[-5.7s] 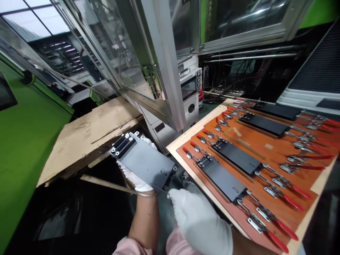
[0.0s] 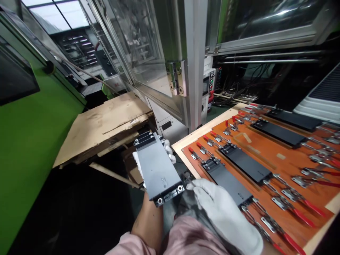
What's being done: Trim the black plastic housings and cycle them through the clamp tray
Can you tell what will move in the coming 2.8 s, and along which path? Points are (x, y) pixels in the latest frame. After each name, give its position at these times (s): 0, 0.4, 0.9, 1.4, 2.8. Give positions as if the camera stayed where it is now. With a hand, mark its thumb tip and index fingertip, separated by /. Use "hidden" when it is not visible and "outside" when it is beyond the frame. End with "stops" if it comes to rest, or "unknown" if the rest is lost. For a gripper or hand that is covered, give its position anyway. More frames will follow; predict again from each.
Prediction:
right hand: (194, 186)/(187, 191) (200, 198)/(188, 196) (199, 195)/(189, 197) (198, 191)/(189, 194) (201, 183)/(187, 183)

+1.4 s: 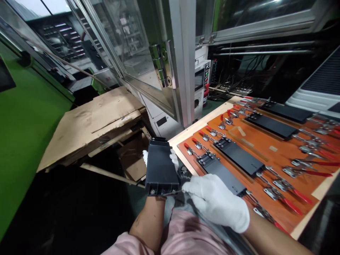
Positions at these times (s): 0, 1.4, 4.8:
thin metal trimming tool: (179, 191) (178, 181) (189, 182)
right hand: (193, 189)/(183, 192) (195, 182)/(180, 182) (198, 184)/(198, 191)

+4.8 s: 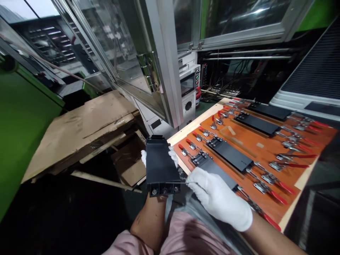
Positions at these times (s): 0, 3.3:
thin metal trimming tool: (183, 183) (184, 151)
right hand: (192, 184)/(191, 191) (175, 160)/(183, 165)

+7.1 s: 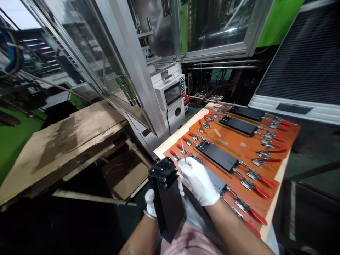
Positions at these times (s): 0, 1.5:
black plastic housing: (167, 199) (237, 195)
thin metal trimming tool: (184, 153) (270, 210)
left hand: (153, 192)/(174, 186) (221, 159)/(225, 155)
right hand: (176, 162)/(180, 169) (247, 207)/(245, 192)

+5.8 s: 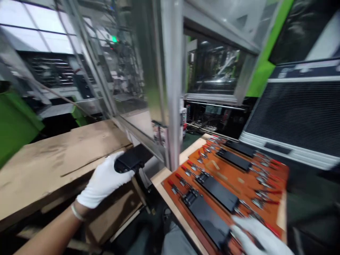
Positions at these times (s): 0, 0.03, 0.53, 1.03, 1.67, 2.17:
black plastic housing: (134, 158) (141, 164) outside hidden hidden hidden
thin metal trimming tool: (251, 237) (244, 232) hidden hidden hidden hidden
left hand: (133, 169)/(127, 154) (142, 174)/(136, 157) (277, 254)/(267, 238) outside outside unknown
right hand: (225, 216)/(221, 208) (225, 216)/(221, 208) outside unknown

